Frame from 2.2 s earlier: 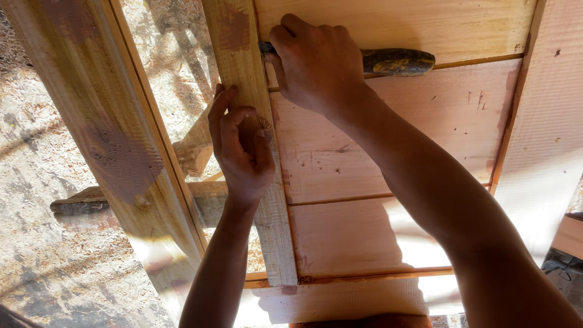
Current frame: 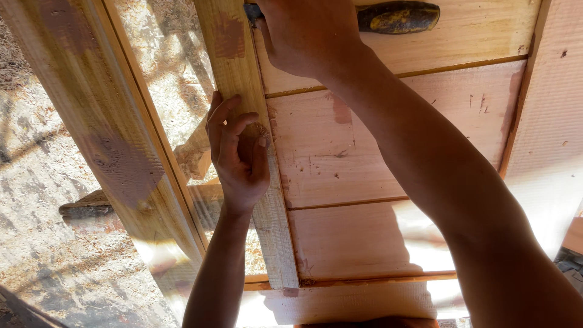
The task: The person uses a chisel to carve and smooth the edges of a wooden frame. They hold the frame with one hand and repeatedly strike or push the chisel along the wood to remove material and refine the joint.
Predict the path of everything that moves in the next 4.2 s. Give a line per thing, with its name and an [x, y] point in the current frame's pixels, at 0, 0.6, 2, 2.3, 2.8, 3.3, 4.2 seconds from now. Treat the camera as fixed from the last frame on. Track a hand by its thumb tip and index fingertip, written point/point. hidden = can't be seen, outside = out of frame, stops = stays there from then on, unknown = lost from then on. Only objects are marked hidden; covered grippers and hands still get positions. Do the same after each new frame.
chisel with a dark worn handle: [363, 17] [365, 72] [448, 204] [533, 295] outside outside [113, 240]
left hand: [253, 138]/[257, 118] [251, 141]/[252, 116] [336, 205]/[335, 202] [349, 249]/[342, 238] outside/[276, 327] outside outside
right hand: [265, 16]/outside [279, 73]/[284, 62] [365, 211]/[369, 202] [444, 264]/[446, 258] outside outside [30, 170]/[59, 174]

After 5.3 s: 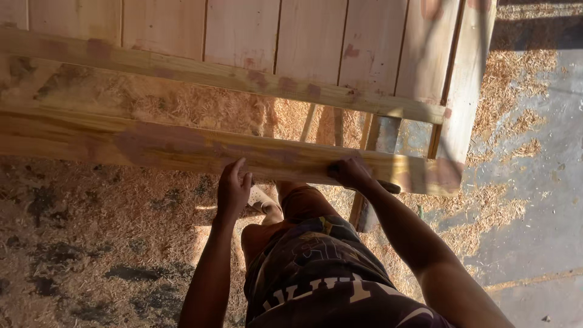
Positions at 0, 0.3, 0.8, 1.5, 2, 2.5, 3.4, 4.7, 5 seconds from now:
chisel with a dark worn handle: [375, 183] [349, 98] [232, 9] [221, 19] [243, 22] [225, 16] [265, 30] [224, 23] [230, 23]
left hand: [248, 172]/[241, 158] [234, 125]/[224, 113] [204, 62]/[180, 54] [202, 66]/[186, 59] [204, 65]/[186, 57] [204, 65]/[187, 57] [205, 67]/[188, 58] [188, 50]/[174, 48] [188, 52]/[176, 50]
right hand: [328, 170]/[330, 171] [305, 115]/[314, 116] [217, 42]/[218, 36] [210, 48]/[208, 47] [229, 52]/[232, 50] [213, 41]/[214, 40] [255, 55]/[258, 52] [208, 46]/[209, 45] [217, 49]/[220, 47]

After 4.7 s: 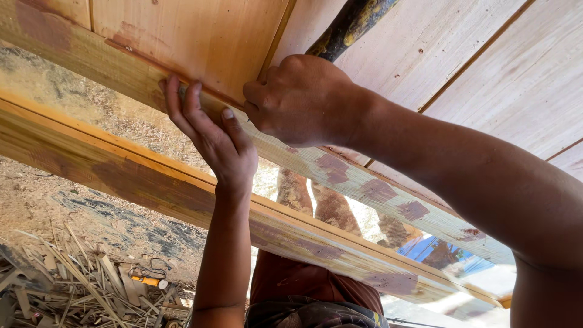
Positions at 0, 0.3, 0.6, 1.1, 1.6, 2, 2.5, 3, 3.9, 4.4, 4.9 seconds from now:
chisel with a dark worn handle: [325, 51] [337, 55] [363, 71] [433, 111] [401, 79] [330, 51] [347, 59] [401, 92] [348, 54] [397, 94] [477, 121]
left hand: [221, 107]/[196, 84] [222, 108]/[200, 86] [222, 109]/[203, 87] [223, 106]/[207, 85] [219, 109]/[200, 86] [219, 107]/[199, 85] [220, 107]/[205, 85] [221, 107]/[207, 85] [217, 107]/[204, 86] [221, 104]/[209, 85] [267, 124]/[260, 103]
right hand: [267, 104]/[271, 99] [283, 114]/[292, 107] [315, 132]/[323, 122] [374, 156]/[381, 155] [319, 125]/[340, 121] [271, 103]/[276, 100] [297, 119]/[308, 114] [348, 141]/[353, 139] [288, 110]/[290, 108] [341, 140]/[347, 139] [401, 148]/[404, 150]

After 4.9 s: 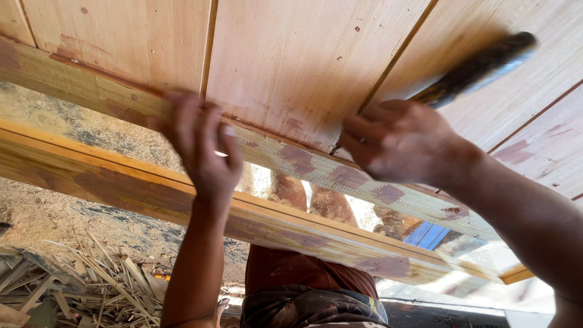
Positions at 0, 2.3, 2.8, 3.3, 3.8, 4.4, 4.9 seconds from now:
chisel with a dark worn handle: [428, 97] outside [171, 1] [217, 4] outside outside outside
right hand: [357, 132]/[360, 135] [96, 56]/[121, 58] [143, 83]/[157, 81] [179, 62]/[197, 77] [12, 33]/[16, 16] [8, 28]/outside [8, 23]/outside

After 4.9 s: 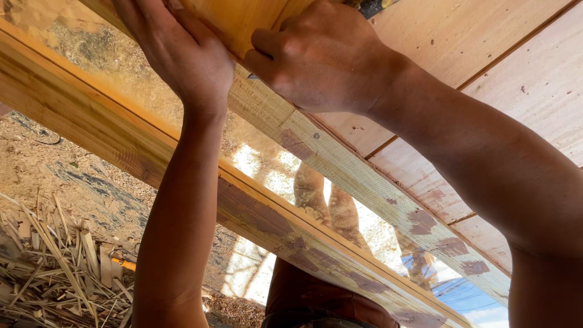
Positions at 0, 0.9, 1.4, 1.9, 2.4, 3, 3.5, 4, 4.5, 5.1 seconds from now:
chisel with a dark worn handle: [367, 7] [380, 11] [401, 47] [432, 79] [451, 107] [407, 44] [446, 88] [425, 79] [424, 53] [456, 109]
left hand: outside [174, 16]/outside outside [163, 5]/outside [159, 6]/outside [163, 10]/outside [164, 9]/outside [162, 4]/outside [154, 4]/outside [153, 6]/outside
right hand: [279, 60]/[260, 54] [292, 67]/[289, 68] [319, 92]/[317, 91] [345, 122]/[353, 121] [369, 141]/[376, 141] [332, 86]/[336, 94] [365, 122]/[372, 127] [352, 118]/[356, 122] [345, 93]/[347, 96] [377, 138]/[386, 143]

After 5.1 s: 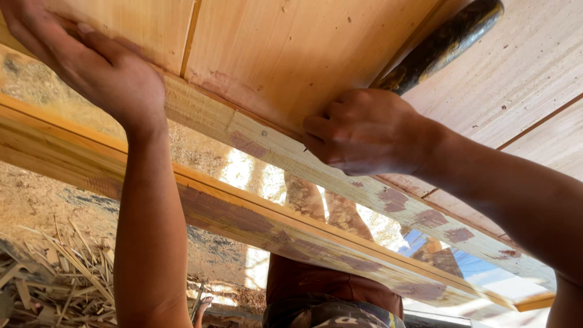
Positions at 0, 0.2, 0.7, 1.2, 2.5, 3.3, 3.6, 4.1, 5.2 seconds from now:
chisel with a dark worn handle: [394, 82] [420, 75] [470, 73] [364, 61] [531, 162] outside outside outside outside
left hand: [75, 28]/outside [117, 46]/[81, 11] [296, 150]/[284, 122] [292, 183]/[292, 164] [365, 202]/[360, 188] [16, 38]/outside outside outside [114, 78]/[92, 33]
right hand: [323, 125]/[333, 128] [342, 120]/[350, 125] [373, 87]/[379, 95] [293, 91]/[281, 91] [402, 158]/[424, 160] outside outside outside outside

